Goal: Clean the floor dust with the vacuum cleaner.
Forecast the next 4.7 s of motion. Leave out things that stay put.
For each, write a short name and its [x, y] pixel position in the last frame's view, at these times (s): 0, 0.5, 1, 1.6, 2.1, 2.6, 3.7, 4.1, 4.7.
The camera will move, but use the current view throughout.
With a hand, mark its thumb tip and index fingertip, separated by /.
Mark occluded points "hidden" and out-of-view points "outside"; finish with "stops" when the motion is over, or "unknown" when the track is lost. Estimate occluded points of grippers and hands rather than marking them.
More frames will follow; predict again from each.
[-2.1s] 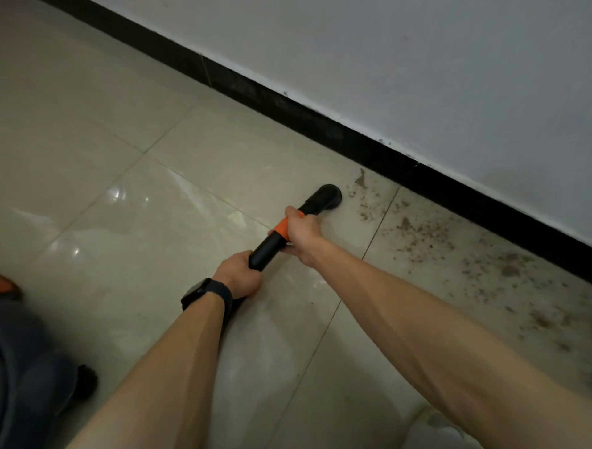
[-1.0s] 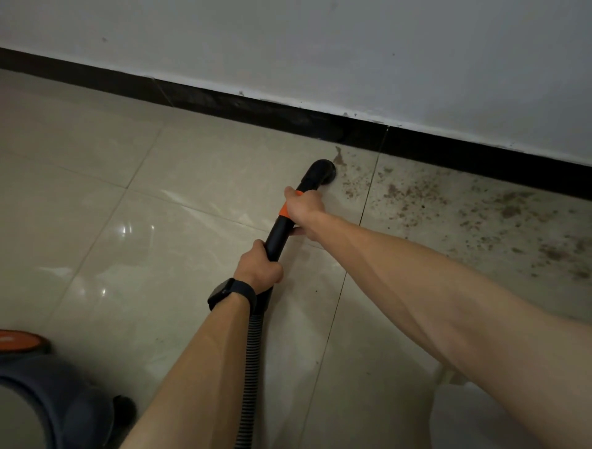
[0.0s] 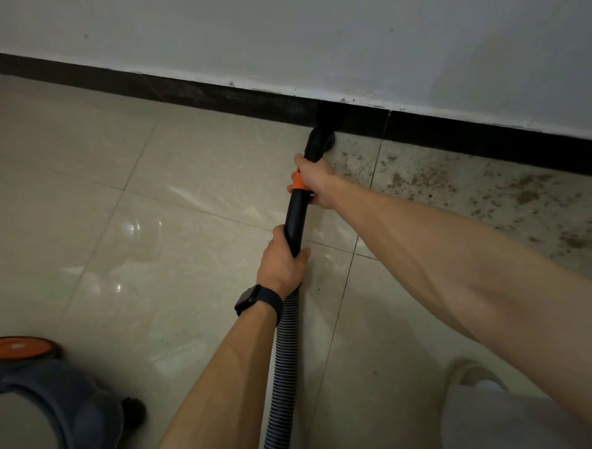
black vacuum wand with orange collar, brush and hose: [300, 194] [271, 211] [260, 188] [274, 183] [265, 239] [265, 249] [308, 193] [298, 193] [252, 258]
left hand: [307, 247]/[288, 229] [261, 277]/[252, 252] [275, 239]/[259, 223] [287, 239]/[270, 215] [247, 292]/[244, 274] [257, 316]/[253, 292] [305, 242]/[297, 229] [292, 246]/[283, 231] [238, 319]/[243, 301]
right hand: [298, 156]/[299, 167] [252, 203]/[279, 209] [240, 180]/[264, 175] [258, 179]/[282, 171] [258, 219]/[278, 218] [263, 227]/[283, 226] [308, 166]/[327, 171] [294, 168]/[308, 174] [257, 229]/[279, 231]

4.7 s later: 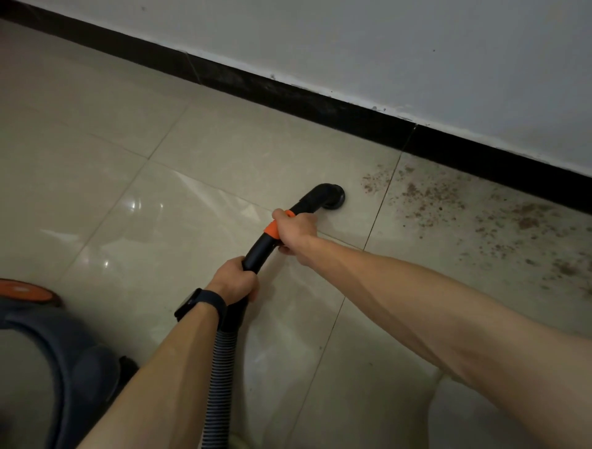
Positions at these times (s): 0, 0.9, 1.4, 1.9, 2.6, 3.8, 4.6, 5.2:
black vacuum wand with orange collar, brush and hose: [270, 238] [299, 232] [315, 215] [327, 198] [282, 220] [353, 277] [385, 217] [371, 193]
left hand: [250, 293]/[255, 277] [278, 277]/[272, 260] [292, 261]/[288, 241] [318, 243]/[307, 226] [250, 257]/[247, 240] [331, 307]/[314, 308] [366, 233]/[351, 249] [352, 215]/[337, 234]
right hand: [278, 212]/[296, 218] [303, 203]/[314, 214] [319, 189]/[329, 199] [330, 170]/[339, 180] [292, 194]/[296, 203] [350, 248]/[343, 263] [380, 193]/[373, 209] [368, 170]/[366, 189]

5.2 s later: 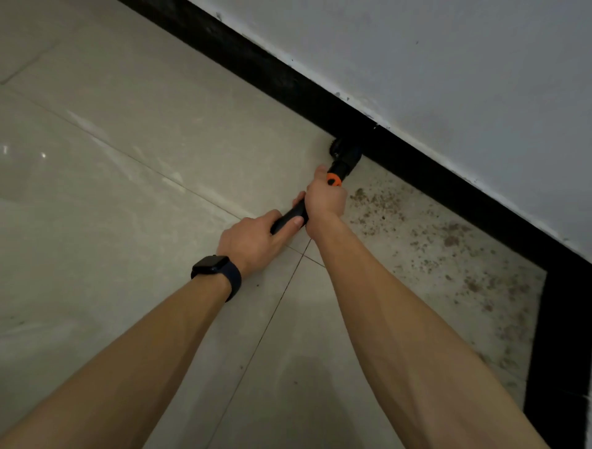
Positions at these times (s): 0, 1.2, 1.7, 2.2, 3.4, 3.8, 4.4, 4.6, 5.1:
black vacuum wand with orange collar, brush and hose: [322, 193] [293, 294] [317, 248] [262, 244] [31, 369] [121, 275] [290, 224] [406, 221] [321, 278]
left hand: [299, 217]/[278, 235] [263, 320]/[233, 342] [292, 267]/[259, 291] [236, 267]/[207, 308] unknown
right hand: [321, 166]/[315, 186] [301, 262]/[297, 280] [323, 218]/[319, 235] [241, 217]/[249, 224] outside [67, 260]/[83, 251] [269, 180]/[289, 187] [409, 177]/[412, 184] [366, 243]/[363, 257]

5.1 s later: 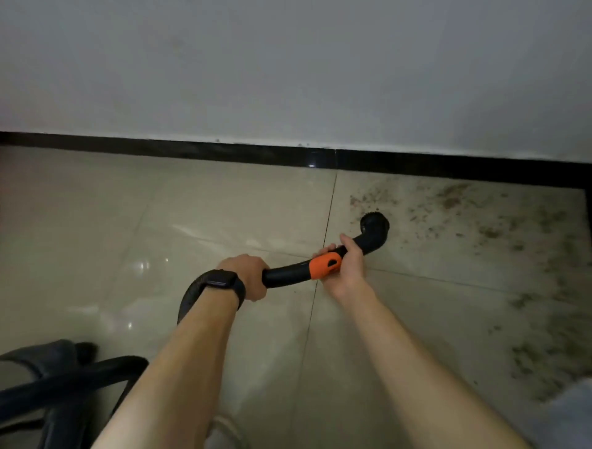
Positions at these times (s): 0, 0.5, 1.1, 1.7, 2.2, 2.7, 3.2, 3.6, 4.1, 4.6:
black vacuum wand with orange collar, brush and hose: [311, 268] [291, 286] [314, 265] [324, 230] [320, 217] [291, 228] [257, 281] [279, 251] [247, 344] [227, 393]
left hand: [259, 288]/[266, 280] [266, 323]/[261, 317] [280, 289]/[279, 284] [293, 267]/[289, 261] [290, 252]/[285, 243] [268, 269]/[264, 262] [234, 327]/[228, 318] [258, 295]/[253, 285] [212, 378]/[212, 368] [175, 425]/[183, 406]
right hand: [336, 235]/[334, 245] [312, 256]/[312, 264] [305, 248]/[310, 252] [314, 216]/[320, 221] [310, 207]/[315, 209] [285, 212]/[288, 213] [254, 262]/[262, 265] [277, 226]/[284, 230] [267, 312]/[270, 312] [255, 358]/[260, 359]

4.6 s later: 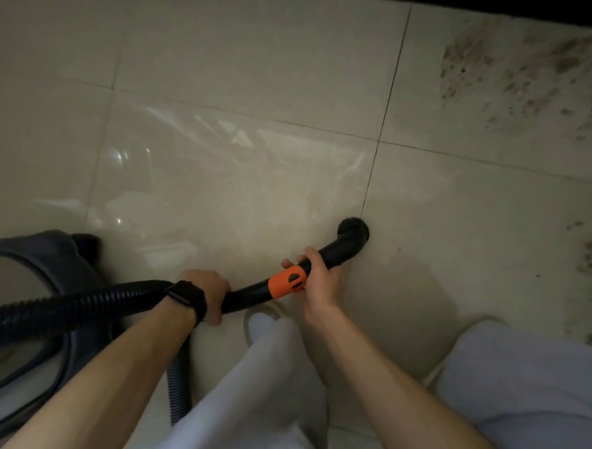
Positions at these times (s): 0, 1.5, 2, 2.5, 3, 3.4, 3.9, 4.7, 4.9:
black vacuum wand with orange collar, brush and hose: [272, 288] [353, 171] [384, 173] [395, 145] [407, 121] [420, 96] [409, 74] [389, 168] [394, 159]
left hand: [219, 319]/[221, 301] [338, 192]/[334, 189] [365, 194]/[365, 192] [374, 171]/[371, 165] [372, 159]/[366, 147] [386, 136]/[381, 127] [371, 110]/[368, 103] [349, 193]/[348, 185] [355, 189]/[355, 184]
right hand: [303, 254]/[307, 254] [354, 135]/[359, 139] [388, 140]/[393, 146] [388, 128]/[394, 128] [402, 106]/[409, 102] [412, 83]/[420, 78] [402, 61]/[411, 54] [398, 143]/[403, 149] [404, 131]/[411, 141]

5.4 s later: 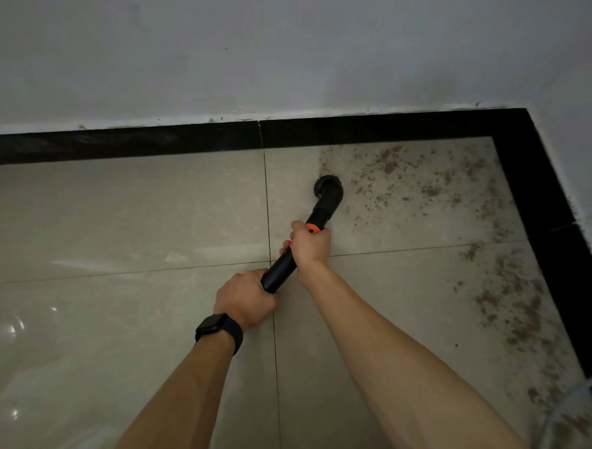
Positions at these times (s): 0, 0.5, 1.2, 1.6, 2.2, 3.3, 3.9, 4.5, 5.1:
black vacuum wand with orange collar, brush and hose: [298, 248] [305, 224] [301, 200] [262, 213] [299, 307] [321, 237] [333, 209] [305, 209] [308, 294]
left hand: [273, 292]/[273, 288] [281, 265]/[282, 257] [278, 239]/[277, 234] [249, 252]/[242, 251] [261, 340]/[261, 329] [285, 298]/[276, 266] [299, 264]/[288, 234] [272, 270]/[263, 242] [241, 340]/[250, 311]
right hand: [293, 225]/[303, 229] [298, 204]/[308, 204] [293, 183]/[300, 182] [253, 195]/[261, 196] [302, 283]/[310, 284] [315, 211]/[323, 215] [319, 204]/[329, 205] [285, 206]/[291, 208] [314, 273]/[316, 274]

